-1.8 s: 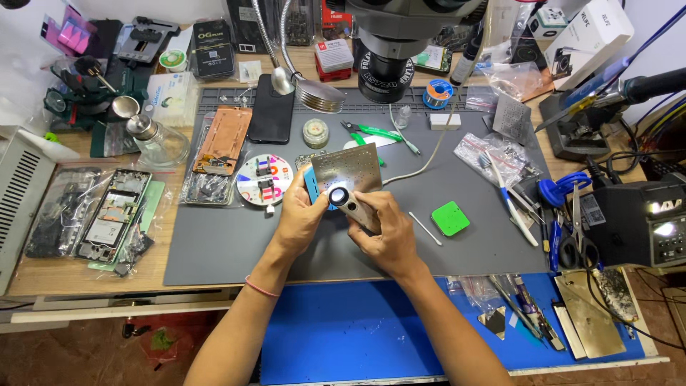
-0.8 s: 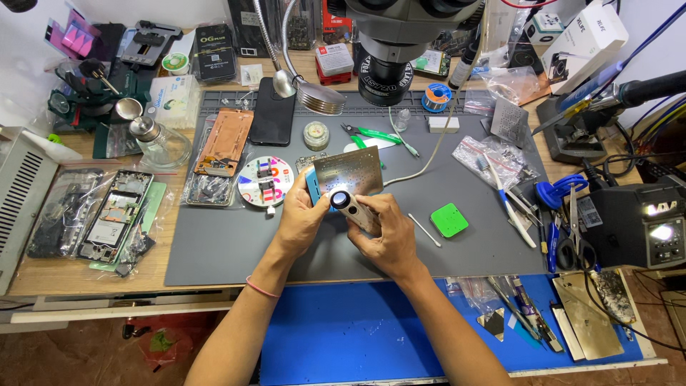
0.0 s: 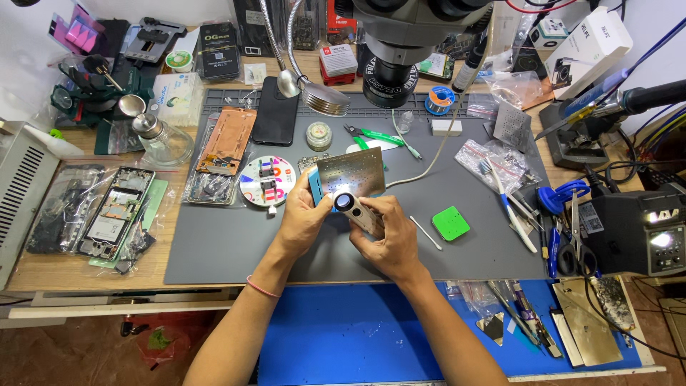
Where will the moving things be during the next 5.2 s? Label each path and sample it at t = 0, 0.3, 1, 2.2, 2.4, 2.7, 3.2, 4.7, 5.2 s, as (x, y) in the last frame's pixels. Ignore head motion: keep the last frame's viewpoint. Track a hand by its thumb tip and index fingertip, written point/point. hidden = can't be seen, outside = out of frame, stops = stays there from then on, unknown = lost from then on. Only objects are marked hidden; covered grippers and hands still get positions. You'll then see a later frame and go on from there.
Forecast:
perforated metal stencil: (352, 176) (352, 176) (363, 186) (371, 189) stops
light blue reballing pad: (317, 189) (317, 188) (327, 193) stops
handheld lighted magnifier: (357, 212) (357, 214) (406, 196) (410, 196) (411, 197) (411, 199) stops
left hand: (340, 195)/(329, 160) (337, 195)/(328, 161) (348, 201)/(343, 164) (350, 205)/(347, 169) (352, 205)/(348, 169) (353, 205)/(349, 169) (352, 205)/(347, 169) stops
right hand: (354, 221)/(361, 201) (354, 222)/(361, 201) (386, 194)/(399, 190) (389, 194)/(405, 180) (391, 193)/(407, 180) (390, 194)/(407, 180) (389, 194)/(406, 182) stops

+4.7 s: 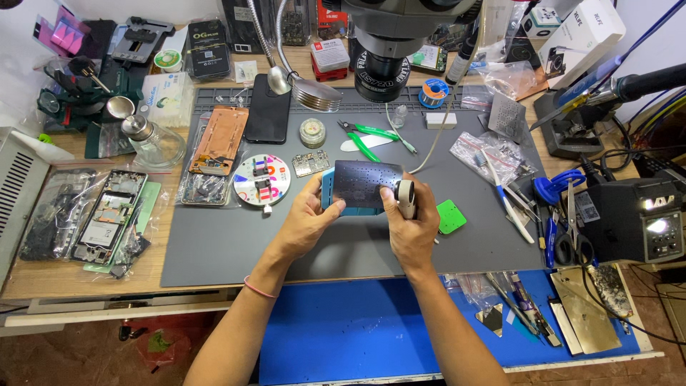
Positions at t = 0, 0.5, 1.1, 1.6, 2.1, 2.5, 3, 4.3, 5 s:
perforated metal stencil: (367, 186) (367, 185) (365, 185) (364, 184) (364, 186) (390, 178) (384, 177) (363, 183) (363, 184)
light blue reballing pad: (329, 191) (327, 191) (328, 189) (327, 189) (326, 189) (345, 186) (343, 186) (326, 188) (325, 189)
handheld lighted magnifier: (406, 197) (409, 197) (406, 197) (404, 198) (405, 200) (435, 199) (429, 195) (408, 195) (406, 196)
left hand: (343, 203)/(339, 169) (344, 201)/(337, 165) (346, 204)/(340, 169) (344, 204)/(338, 168) (346, 205)/(338, 165) (340, 203)/(330, 161) (333, 201)/(329, 162) (326, 193)/(335, 160) (336, 197)/(334, 165)
right hand: (384, 190)/(400, 178) (386, 191)/(403, 180) (384, 191)/(397, 181) (383, 190)/(397, 178) (383, 191)/(396, 179) (410, 188)/(422, 185) (403, 186)/(414, 183) (383, 190)/(396, 186) (381, 189)/(394, 187)

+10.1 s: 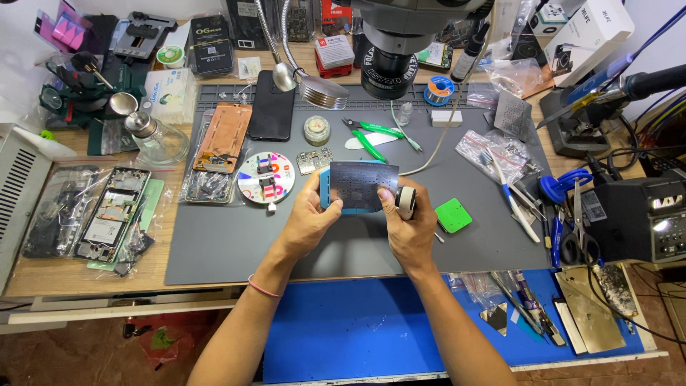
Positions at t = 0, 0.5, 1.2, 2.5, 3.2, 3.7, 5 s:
perforated metal stencil: (363, 186) (365, 185) (367, 184) (368, 182) (395, 171) (383, 177) (372, 182)
light blue reballing pad: (325, 190) (326, 190) (327, 190) (329, 190) (360, 199) (364, 211) (364, 211)
handheld lighted magnifier: (406, 200) (410, 200) (412, 198) (413, 199) (439, 198) (429, 195) (416, 196)
left hand: (346, 199)/(343, 160) (347, 201)/(343, 161) (348, 204)/(343, 167) (348, 201)/(341, 163) (338, 201)/(332, 185) (342, 202)/(336, 197) (338, 193)/(351, 186)
right hand: (382, 191)/(392, 184) (383, 190)/(395, 184) (387, 191)/(399, 185) (389, 189)/(400, 184) (414, 183)/(426, 179) (404, 186)/(416, 180) (394, 187)/(405, 181)

